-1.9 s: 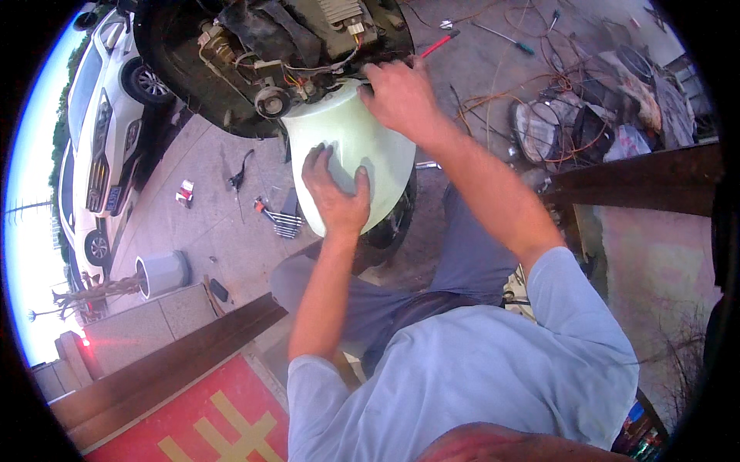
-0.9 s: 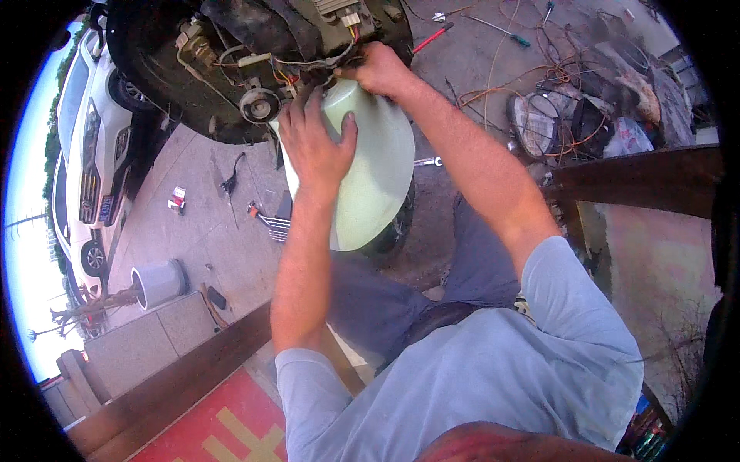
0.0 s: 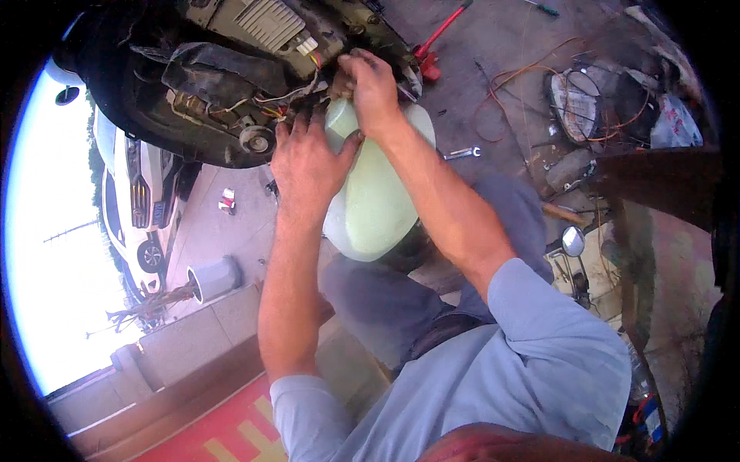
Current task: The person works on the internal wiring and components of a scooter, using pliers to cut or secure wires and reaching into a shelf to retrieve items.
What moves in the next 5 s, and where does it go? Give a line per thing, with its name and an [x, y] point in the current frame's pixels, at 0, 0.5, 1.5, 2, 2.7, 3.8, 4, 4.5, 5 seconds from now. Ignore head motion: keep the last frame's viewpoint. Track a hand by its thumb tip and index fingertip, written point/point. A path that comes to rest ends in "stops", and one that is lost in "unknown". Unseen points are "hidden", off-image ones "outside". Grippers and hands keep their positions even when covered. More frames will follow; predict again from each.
pale green scooter front fender: [372, 180] [371, 178] [369, 180] [365, 178] [371, 167] [374, 165] [372, 164] [367, 166] [360, 165]
left hand: [352, 140]/[317, 106] [357, 140]/[326, 100] [352, 144]/[324, 105] [353, 140]/[323, 102] [351, 225]/[325, 219] [353, 239]/[348, 231] [317, 223]/[326, 215] [306, 211]/[320, 202] [305, 213]/[318, 202]
right hand: [344, 59]/[339, 68] [359, 50]/[358, 57] [360, 68]/[367, 83] [372, 58]/[375, 68] [442, 147]/[457, 128] [436, 257]/[439, 248] [436, 264]/[436, 249] [556, 268]/[559, 262] [541, 293]/[539, 291]

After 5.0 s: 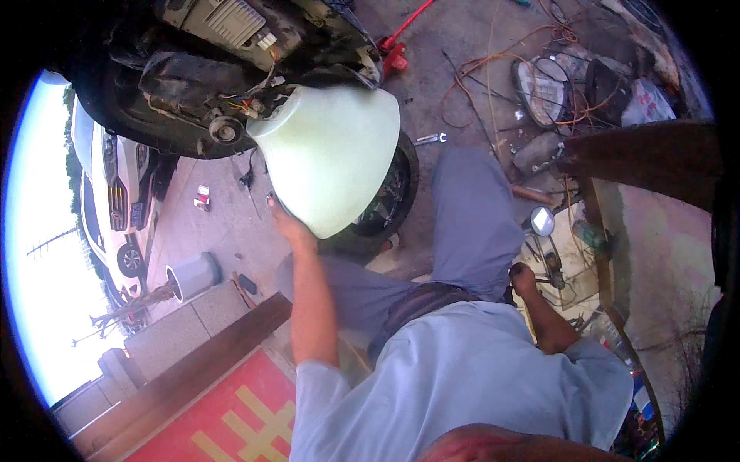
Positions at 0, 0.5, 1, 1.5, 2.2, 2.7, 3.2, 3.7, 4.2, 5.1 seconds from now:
pale green scooter front fender: [327, 154] [304, 145] [296, 144] [317, 153] [348, 150] [343, 150] [316, 162] [307, 161] stops
blue-handled long-nose pliers: hidden [505, 281] [497, 287] [518, 239] [367, 66] [315, 70] [303, 78] [327, 78] [308, 80] [364, 92]
left hand: [274, 201]/[287, 190] [267, 191]/[277, 179] [277, 188]/[278, 180] [275, 202]/[288, 189] [299, 200]/[298, 199] [294, 199]/[296, 193] [322, 156]/[300, 143] [356, 112]/[337, 98] [359, 108]/[332, 91] [369, 117]/[326, 74]
right hand: [514, 273]/[512, 272] [497, 287]/[503, 283] [487, 294]/[504, 294] [510, 255]/[515, 238] [408, 80]/[396, 61] [353, 84]/[338, 54] [337, 80]/[323, 50] [364, 100]/[354, 82] [341, 90]/[323, 68] [375, 112]/[372, 88]

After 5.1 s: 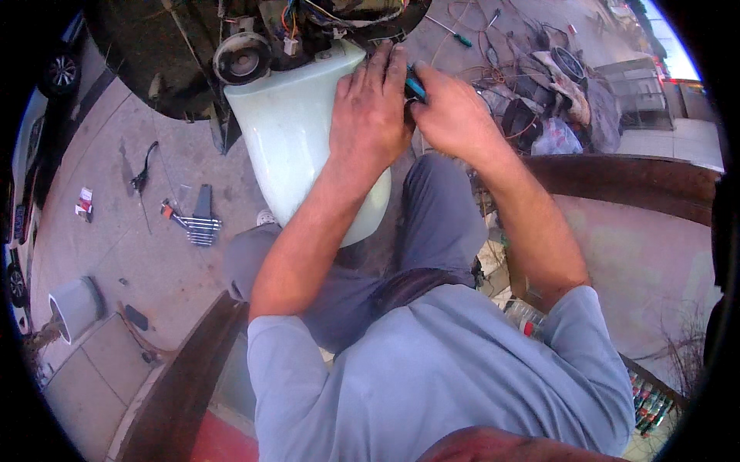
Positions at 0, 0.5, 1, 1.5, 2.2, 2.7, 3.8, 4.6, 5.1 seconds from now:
pale green scooter front fender: [306, 139] [315, 149] [322, 146] [319, 147] [315, 145] stops
blue-handled long-nose pliers: [409, 81] [401, 53] [387, 74] [392, 90] [390, 79] [393, 59] [383, 35] [388, 52] [395, 66]
bent white zip tie: hidden hidden hidden hidden [316, 65] [317, 92] [309, 97] [314, 97] [321, 105]
left hand: [402, 107]/[403, 48] [340, 67]/[318, 39] [326, 49]/[306, 34] [314, 57]/[294, 34] [315, 60]/[307, 40] [320, 53]/[303, 40] [318, 60]/[297, 50] [311, 60]/[291, 59] [315, 61]/[295, 60]
right hand: [418, 104]/[418, 81] [437, 78]/[431, 60] [431, 109]/[419, 81] [414, 133]/[396, 124] [432, 106]/[405, 82] [424, 89]/[406, 59] [419, 63]/[420, 48] [424, 77]/[395, 61] [433, 94]/[426, 76]

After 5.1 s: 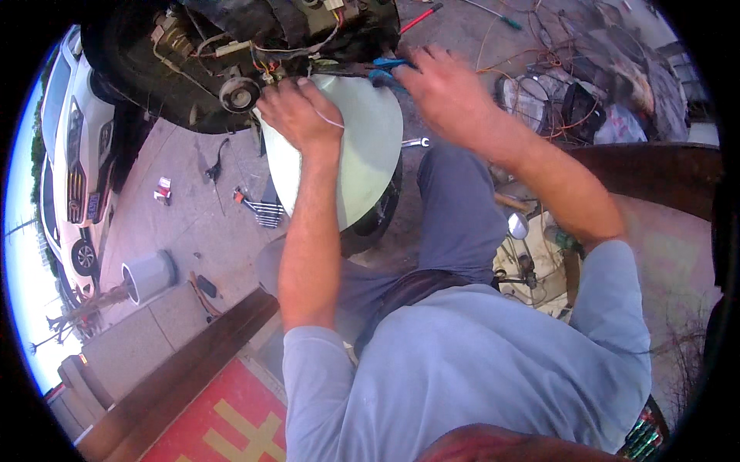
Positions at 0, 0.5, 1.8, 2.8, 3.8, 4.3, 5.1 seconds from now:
blue-handled long-nose pliers: [376, 72] [371, 77] [367, 65] [363, 63] [334, 59] [341, 57] [403, 223]
bent white zip tie: [323, 115] [323, 115] [311, 120] [306, 127] [317, 116] [317, 114] [256, 311]
left hand: [306, 82]/[295, 82] [307, 84]/[298, 82] [298, 85]/[297, 82] [298, 81]/[292, 85] [324, 82]/[311, 78] [327, 81]/[316, 78] [256, 310]/[252, 307]
right hand: [420, 90]/[409, 74] [418, 103]/[405, 84] [402, 72]/[376, 65] [406, 68]/[400, 55] [359, 58]/[354, 49] [357, 47]/[349, 34] [399, 242]/[402, 224]

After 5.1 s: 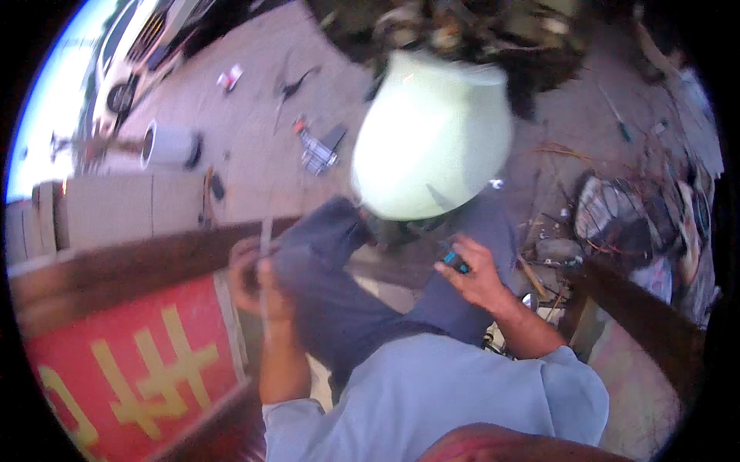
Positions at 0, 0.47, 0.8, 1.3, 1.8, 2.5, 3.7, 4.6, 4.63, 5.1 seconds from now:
blue-handled long-nose pliers: [451, 258] [394, 286] [242, 343] outside [198, 456] [217, 449] outside outside outside outside
left hand: [267, 261]/[262, 253] [327, 344]/[330, 348] [287, 391]/[292, 391] outside outside outside [112, 450]/[108, 443] [105, 449]/[101, 441] stops
right hand: [437, 273]/[449, 259] [393, 301]/[402, 291] [236, 355]/[251, 335] outside outside/[198, 460] [215, 460]/[216, 453] outside outside outside outside

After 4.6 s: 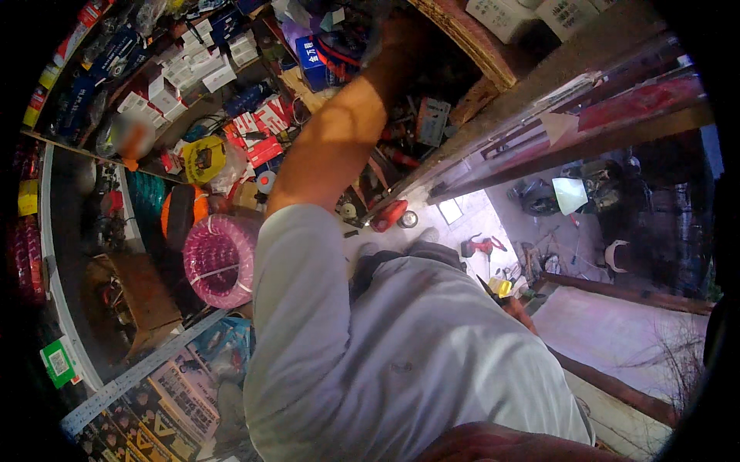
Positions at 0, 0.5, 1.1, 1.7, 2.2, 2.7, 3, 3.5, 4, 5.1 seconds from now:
blue-handled long-nose pliers: [495, 296] [491, 299] [479, 278] [531, 246] [568, 253] [555, 264] [564, 250] [539, 249] hidden hidden
straight white zip tie: hidden hidden [245, 179] hidden hidden hidden hidden [560, 184] [580, 206] [584, 198]
left hand: [429, 16]/[419, 5] [424, 8]/outside [249, 174]/[238, 168] [484, 218]/[483, 212] [551, 206]/[550, 205] [556, 194]/[550, 196] [562, 191]/[552, 194] [557, 185]/[557, 188] [575, 198]/[578, 200] [586, 195]/[590, 193]
right hand: [505, 301]/[498, 294] [491, 306]/[492, 307] [476, 297]/[476, 298] [531, 249]/[524, 257] [567, 254]/[561, 258] [555, 260]/[550, 261] [564, 249]/[561, 252] [537, 249]/[534, 254] [575, 230]/[580, 232] [585, 202]/[586, 200]

